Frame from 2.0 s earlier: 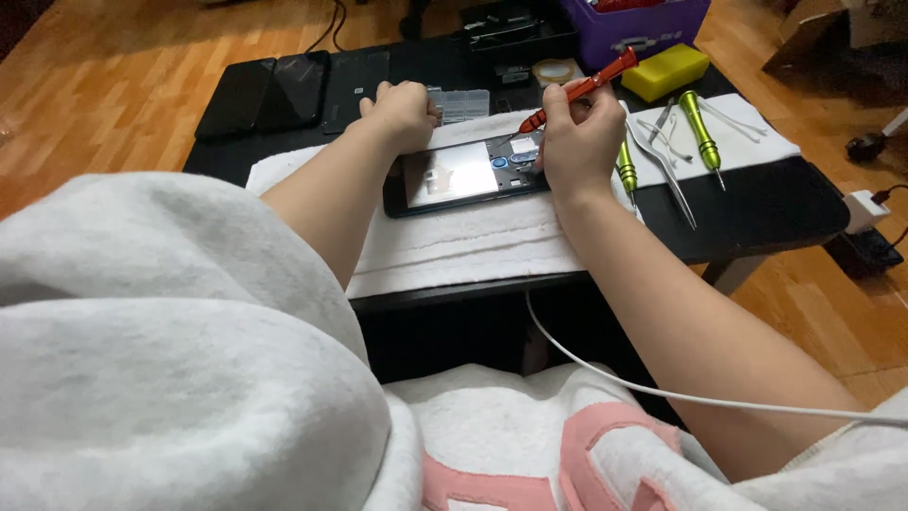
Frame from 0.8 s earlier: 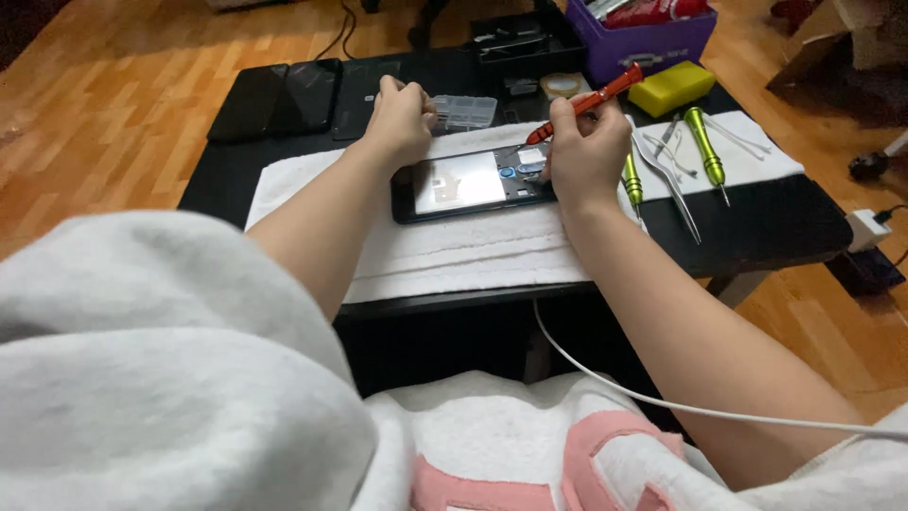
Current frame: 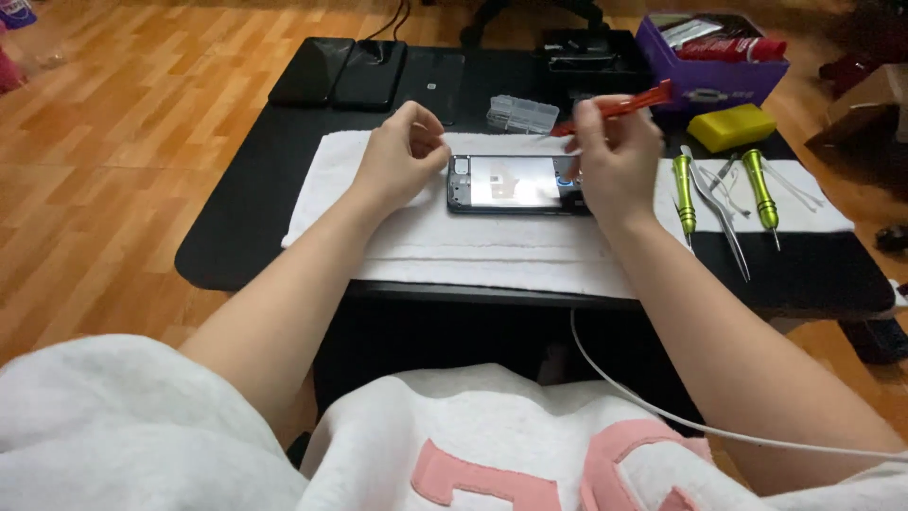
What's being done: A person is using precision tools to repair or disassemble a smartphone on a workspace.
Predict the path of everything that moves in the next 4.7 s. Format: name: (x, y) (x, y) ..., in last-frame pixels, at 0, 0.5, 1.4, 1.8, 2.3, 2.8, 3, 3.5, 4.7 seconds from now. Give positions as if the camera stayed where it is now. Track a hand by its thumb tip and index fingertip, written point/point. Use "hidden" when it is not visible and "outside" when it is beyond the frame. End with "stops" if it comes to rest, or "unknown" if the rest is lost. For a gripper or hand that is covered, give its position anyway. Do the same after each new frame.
red precision screwdriver: (610, 109) (527, 124) (526, 129) (532, 116) (518, 89) (496, 77) (483, 79) (459, 91) (504, 101)
left hand: (447, 149)/(444, 134) (447, 152)/(459, 133) (449, 138)/(455, 127) (454, 135)/(462, 127) (455, 142)/(460, 141) (446, 146)/(465, 150) (427, 132)/(465, 163) (423, 121)/(453, 174) (425, 163)/(457, 160)
right hand: (584, 103)/(581, 111) (490, 125)/(493, 121) (492, 128)/(494, 115) (499, 116)/(498, 107) (482, 101)/(487, 110) (467, 96)/(484, 104) (462, 102)/(478, 109) (446, 118)/(462, 122) (477, 112)/(481, 120)

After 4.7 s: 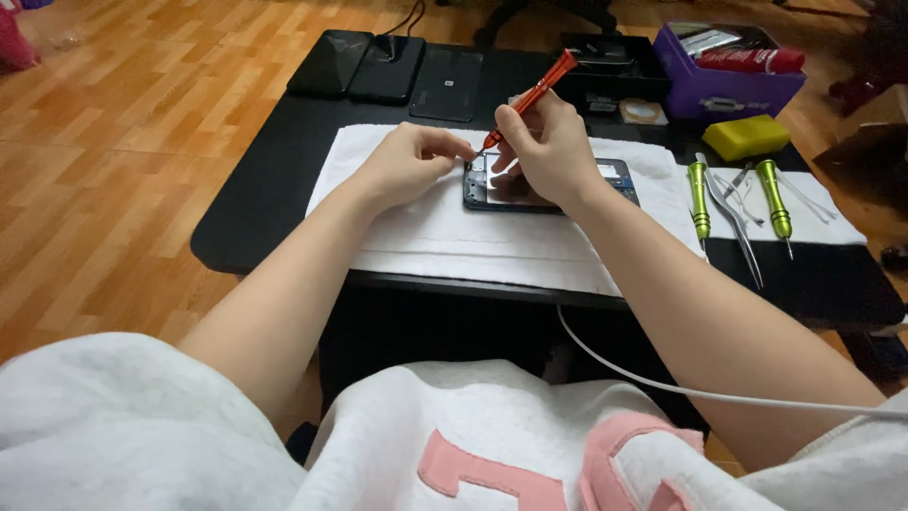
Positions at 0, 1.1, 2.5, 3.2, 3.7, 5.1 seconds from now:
red precision screwdriver: (528, 101) (526, 105) (524, 101) (484, 90) (475, 94) (463, 104)
left hand: (445, 160)/(477, 158) (460, 160)/(472, 152) (463, 162)/(472, 155) (460, 168)/(476, 164) (479, 159)/(463, 170) (473, 164)/(473, 168)
right hand: (500, 110)/(503, 118) (495, 114)/(502, 123) (493, 116)/(502, 122) (469, 122)/(479, 127) (454, 122)/(494, 13) (448, 134)/(457, 31)

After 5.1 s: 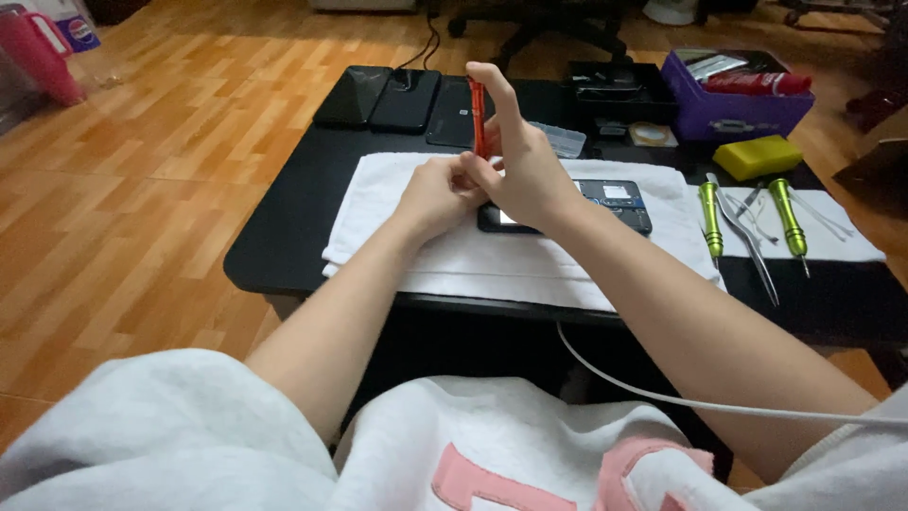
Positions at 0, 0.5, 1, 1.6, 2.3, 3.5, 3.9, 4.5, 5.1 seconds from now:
left hand: (489, 187)/(489, 191) (454, 183)/(481, 169) (460, 187)/(483, 176) (465, 184)/(485, 175) (464, 186)/(483, 177) (470, 182)/(482, 181) (477, 190)/(494, 174) (489, 192)/(489, 186) (491, 187)/(490, 183)
right hand: (465, 159)/(474, 67) (469, 150)/(493, 64) (468, 152)/(497, 62) (469, 153)/(487, 66) (468, 154)/(487, 63) (477, 161)/(476, 68) (469, 157)/(493, 70) (469, 158)/(486, 68) (464, 156)/(482, 65)

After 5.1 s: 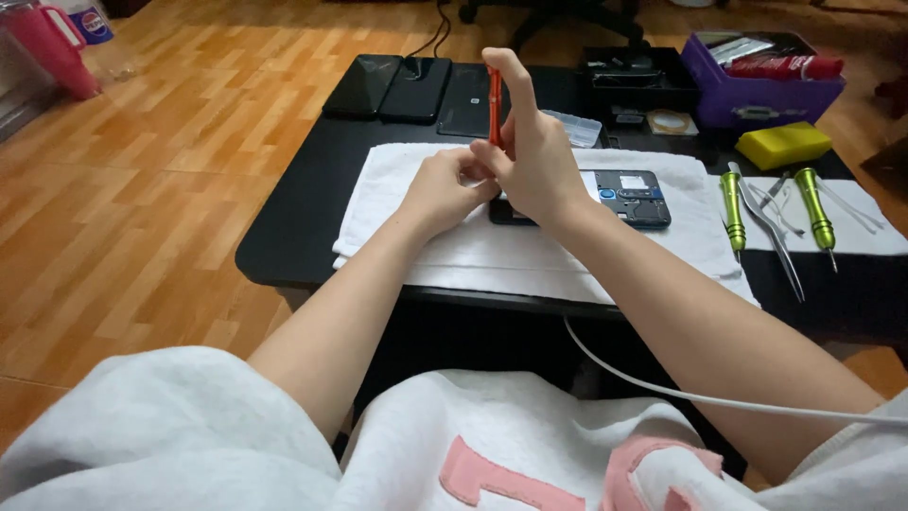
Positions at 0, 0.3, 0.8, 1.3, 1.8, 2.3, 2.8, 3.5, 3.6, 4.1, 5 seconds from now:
red precision screwdriver: (495, 121) (494, 120) (494, 118) (490, 123) (492, 121) (481, 123) (526, 113) (654, 142) stops
left hand: (502, 179)/(502, 175) (500, 181)/(493, 187) (503, 177)/(500, 178) (497, 181)/(499, 179) (497, 180)/(496, 186) (493, 180)/(497, 184) (472, 186)/(498, 175) (537, 144)/(543, 139) (537, 143)/(542, 140) (525, 144)/(538, 135) (527, 144)/(538, 138)
right hand: (475, 147)/(494, 53) (499, 146)/(491, 54) (490, 148)/(493, 53) (475, 147)/(487, 57) (483, 146)/(485, 54) (485, 152)/(475, 63) (500, 141)/(544, 51) (616, 154)/(693, 89) stops

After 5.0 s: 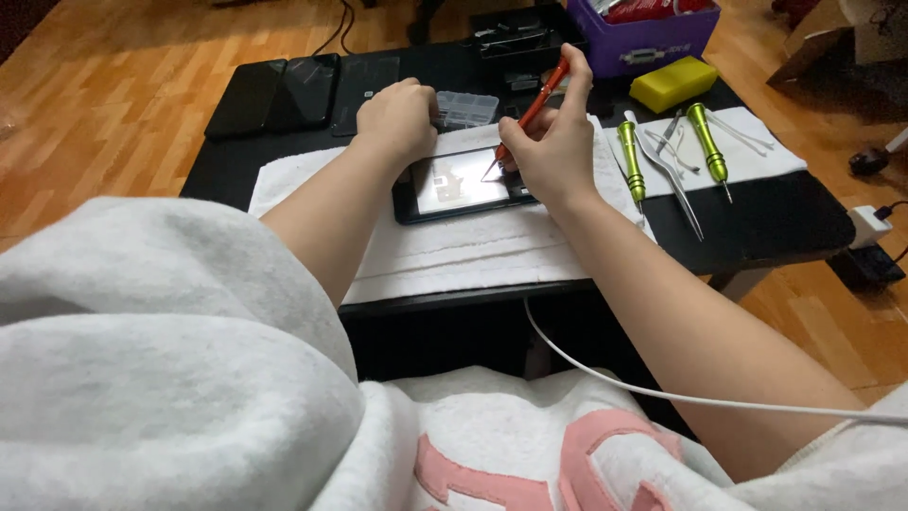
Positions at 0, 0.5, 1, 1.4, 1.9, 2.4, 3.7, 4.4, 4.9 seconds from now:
left hand: (425, 127)/(436, 119) (426, 131)/(436, 108) (429, 134)/(435, 109) (426, 132)/(437, 112) (423, 124)/(429, 123) (417, 135)/(432, 125) (415, 129)/(436, 131) (405, 119)/(445, 127) (435, 128)/(439, 123)

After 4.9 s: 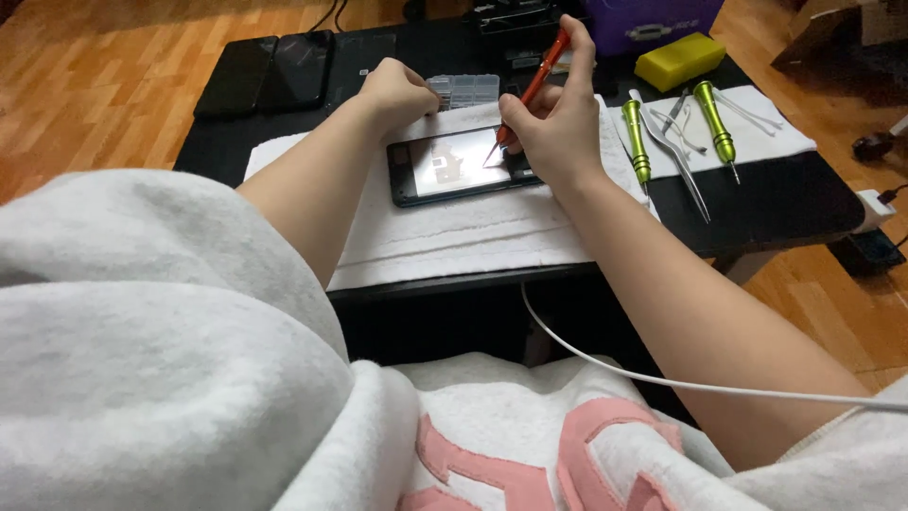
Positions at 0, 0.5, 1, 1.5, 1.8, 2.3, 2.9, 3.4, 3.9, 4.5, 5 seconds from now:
red precision screwdriver: (532, 89) (534, 88) (535, 87) (536, 86) (535, 89) (533, 89) (535, 83) (529, 81) (512, 62) (438, 65) (430, 73)
left hand: (435, 107)/(439, 102) (450, 101)/(441, 101) (448, 101)/(446, 102) (446, 98)/(436, 95) (459, 104)/(448, 104) (455, 102)/(455, 104) (402, 101)/(400, 99) (380, 134)/(384, 118) (378, 141)/(352, 100) (399, 153)/(380, 96) (400, 156)/(382, 98)
right hand: (502, 99)/(563, 19) (504, 98)/(564, 18) (505, 98)/(565, 19) (505, 97)/(565, 18) (506, 99)/(565, 19) (504, 100)/(563, 20) (505, 97)/(569, 12) (500, 96)/(566, 9) (478, 74)/(483, 68) (408, 83)/(410, 76) (405, 93)/(402, 84)

